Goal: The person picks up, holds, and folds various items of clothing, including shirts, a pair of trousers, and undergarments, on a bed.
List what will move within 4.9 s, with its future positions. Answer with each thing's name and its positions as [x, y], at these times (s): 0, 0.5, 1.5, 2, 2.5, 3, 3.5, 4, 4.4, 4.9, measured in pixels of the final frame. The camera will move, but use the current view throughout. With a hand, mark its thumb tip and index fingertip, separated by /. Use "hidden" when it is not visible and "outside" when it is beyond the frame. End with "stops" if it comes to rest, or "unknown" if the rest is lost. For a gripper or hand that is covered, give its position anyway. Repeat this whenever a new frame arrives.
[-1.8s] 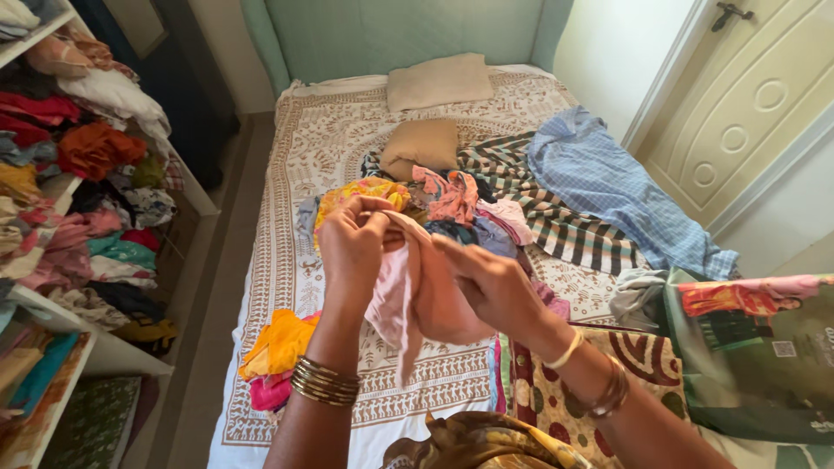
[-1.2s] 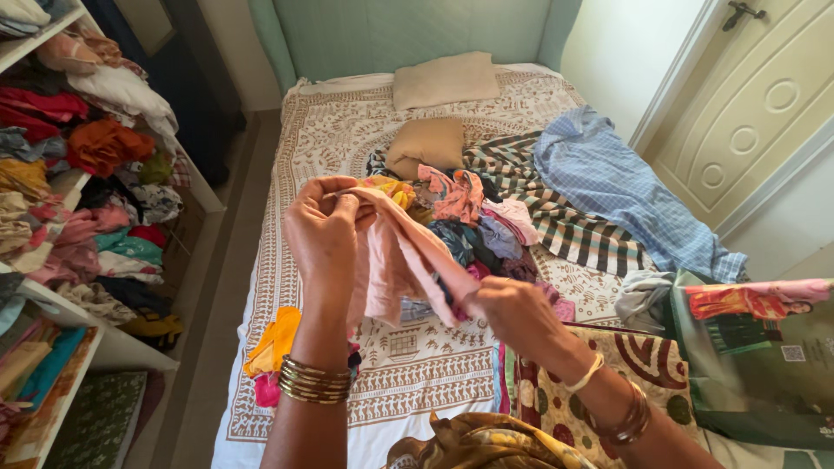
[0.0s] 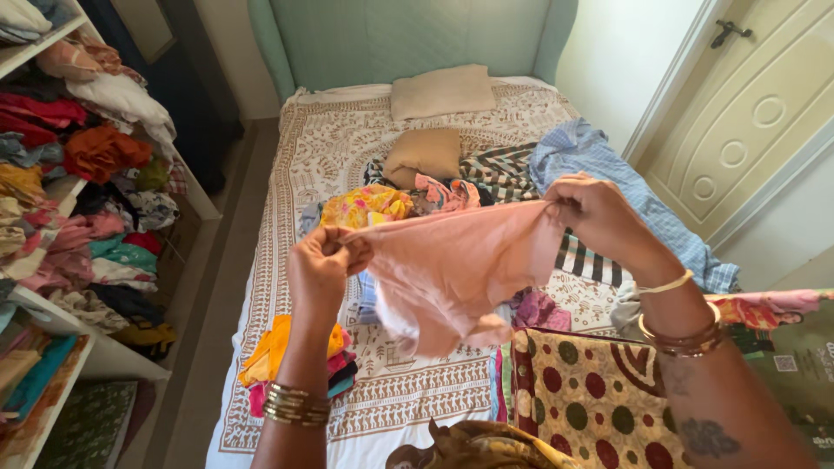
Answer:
light pink blouse: [450, 274] [437, 280] [473, 331] [493, 356] [454, 310] [447, 329] [486, 388] [477, 397] [485, 442] [535, 434]
left hand: [354, 238]/[360, 236] [359, 281]/[367, 274] [379, 331]/[382, 323] [417, 279]/[419, 276] [395, 254]/[394, 251] [381, 249]/[376, 235] [475, 316]/[479, 304] [432, 285]/[432, 283] [444, 396]/[443, 395] [499, 376]/[511, 394]
right hand: [546, 207]/[541, 203] [536, 217]/[527, 210] [591, 267]/[568, 252] [522, 278]/[494, 271] [515, 302]/[501, 275] [489, 337]/[475, 300] [556, 399]/[518, 368] [488, 413]/[471, 418] [515, 450]/[497, 452] [542, 453]/[513, 447]

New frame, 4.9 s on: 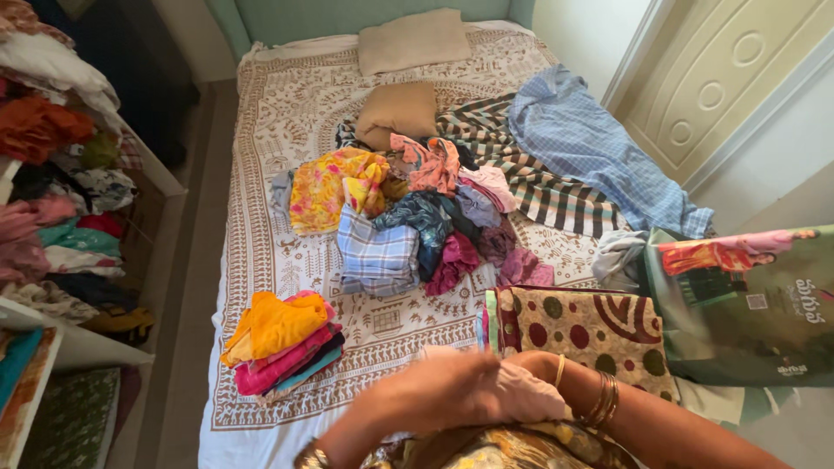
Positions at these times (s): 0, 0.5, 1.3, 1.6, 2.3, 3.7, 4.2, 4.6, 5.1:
light pink blouse: [519, 393] [498, 381] [376, 340] [388, 327] [390, 347] [358, 431] stops
magenta blouse: [452, 263] [452, 263] [452, 263] [452, 263] [367, 169] [479, 222] [446, 258] [497, 251] [439, 244]
left hand: [481, 343]/[494, 359] [482, 423]/[477, 404] [369, 353]/[381, 355] [379, 343]/[391, 346] [372, 378]/[349, 368] [445, 248]/[436, 233] [418, 220]/[405, 225] [453, 239]/[446, 219] [431, 105]/[429, 92]
right hand: [526, 409]/[498, 405] [510, 334]/[500, 334] [469, 337]/[462, 344] [462, 339]/[458, 341] [448, 257]/[446, 258] [620, 145]/[571, 130] [604, 178]/[596, 164] [619, 130]/[625, 120] [521, 160]/[508, 148]

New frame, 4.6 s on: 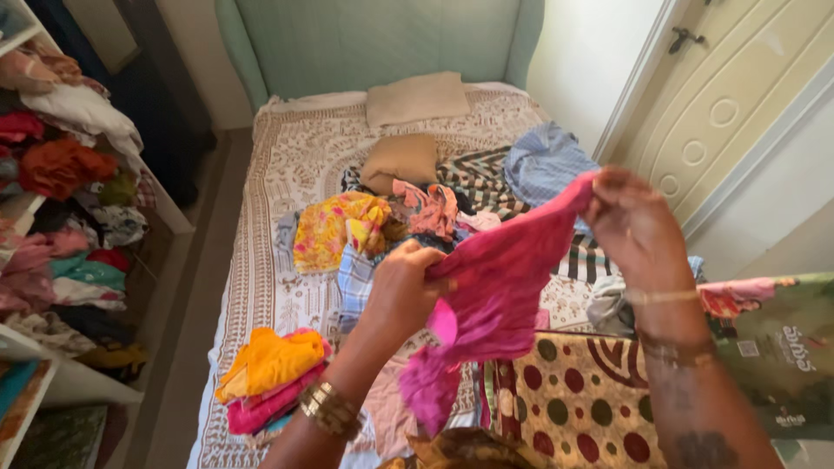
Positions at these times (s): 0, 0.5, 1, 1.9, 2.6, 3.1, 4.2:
magenta blouse: [493, 287] [442, 282] [419, 267] [415, 269] [382, 266] [353, 284] [335, 330]
left hand: [454, 278]/[447, 259] [436, 159]/[434, 149] [408, 95]/[414, 79] [304, 112]/[307, 101] [315, 57]/[321, 58] [243, 60]/[247, 65] [62, 233]/[48, 222]
right hand: [602, 184]/[607, 175] [514, 208]/[503, 197] [430, 323]/[416, 307] [489, 220]/[484, 213] [421, 290]/[411, 254] [376, 399]/[357, 394] [486, 254]/[473, 246]

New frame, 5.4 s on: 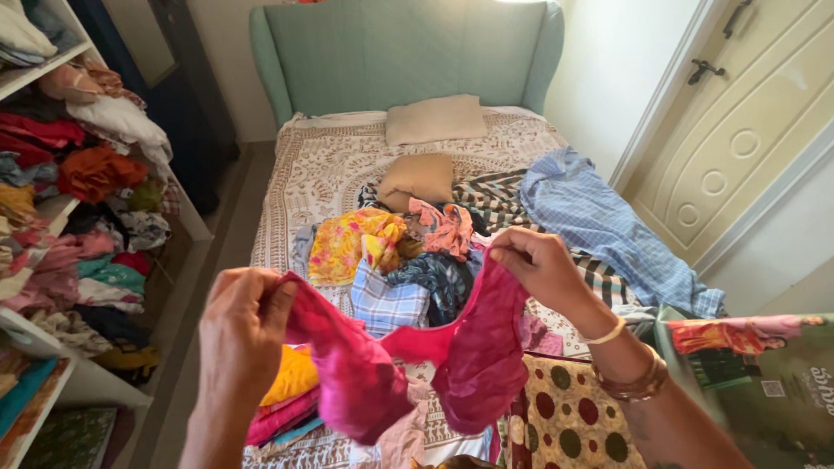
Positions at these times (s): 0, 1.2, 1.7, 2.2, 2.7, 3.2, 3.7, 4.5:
magenta blouse: [417, 349] [438, 375] [430, 371] [417, 336] [398, 303] [426, 290] [453, 294] [454, 320]
left hand: [292, 286]/[279, 287] [418, 288]/[417, 269] [418, 298]/[428, 286] [380, 263]/[384, 258] [356, 226]/[361, 223] [339, 241]/[347, 236] [373, 284]/[370, 280] [389, 314]/[398, 285]
right hand: [496, 254]/[496, 251] [429, 286]/[433, 281] [433, 293]/[429, 292] [460, 305]/[436, 268] [465, 323]/[468, 316] [519, 245]/[524, 241] [523, 211]/[528, 205] [527, 238]/[512, 207]

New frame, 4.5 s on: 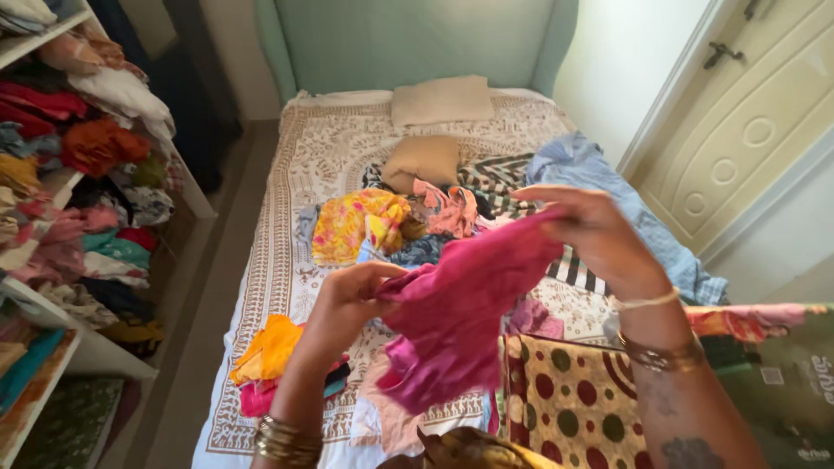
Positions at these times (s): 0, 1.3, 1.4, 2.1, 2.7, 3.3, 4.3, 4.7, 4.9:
magenta blouse: [459, 306] [444, 323] [446, 322] [418, 320] [418, 308] [410, 319] [426, 315] stops
left hand: [393, 299]/[403, 270] [369, 320]/[373, 301] [370, 321]/[375, 307] [383, 278]/[389, 267] [370, 271]/[376, 259] [361, 279]/[367, 270] [374, 299]/[380, 282] stops
right hand: [535, 226]/[520, 194] [501, 246]/[492, 241] [503, 248]/[496, 243] [499, 270]/[496, 263] [489, 278]/[482, 269] [471, 279]/[463, 273] [493, 269]/[497, 255] [496, 268]/[496, 255] [504, 263]/[505, 249]

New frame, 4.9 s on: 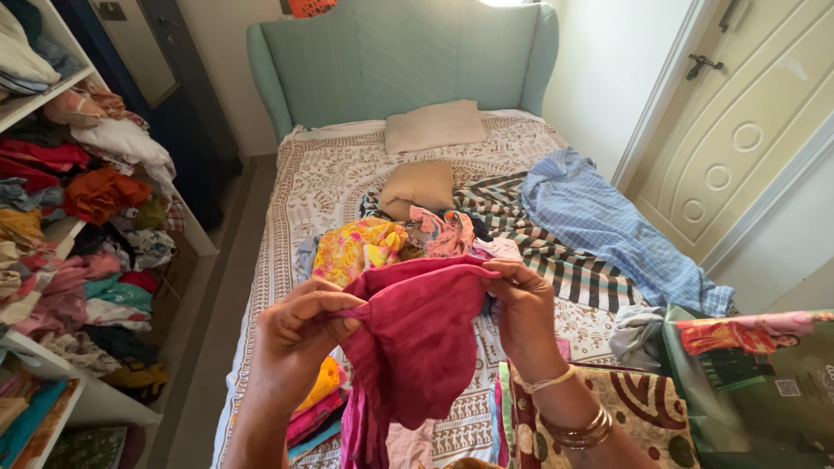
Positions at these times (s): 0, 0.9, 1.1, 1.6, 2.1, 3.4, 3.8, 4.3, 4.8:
magenta blouse: [410, 339] [391, 340] [397, 341] [410, 345] [406, 345] [453, 323] [441, 330] [423, 366] [407, 351]
left hand: [358, 324]/[361, 308] [337, 295]/[342, 282] [338, 295]/[341, 282] [355, 307]/[361, 295] [351, 306]/[357, 294] [373, 321]/[370, 308] [352, 335]/[347, 326] [416, 322]/[401, 264] [400, 286]/[400, 276]
right hand: [489, 280]/[489, 266] [488, 309]/[495, 297] [490, 310]/[497, 301] [509, 293]/[511, 291] [492, 305]/[483, 300] [519, 245]/[520, 231] [467, 275]/[449, 246] [417, 292]/[398, 265] [419, 330]/[405, 263]

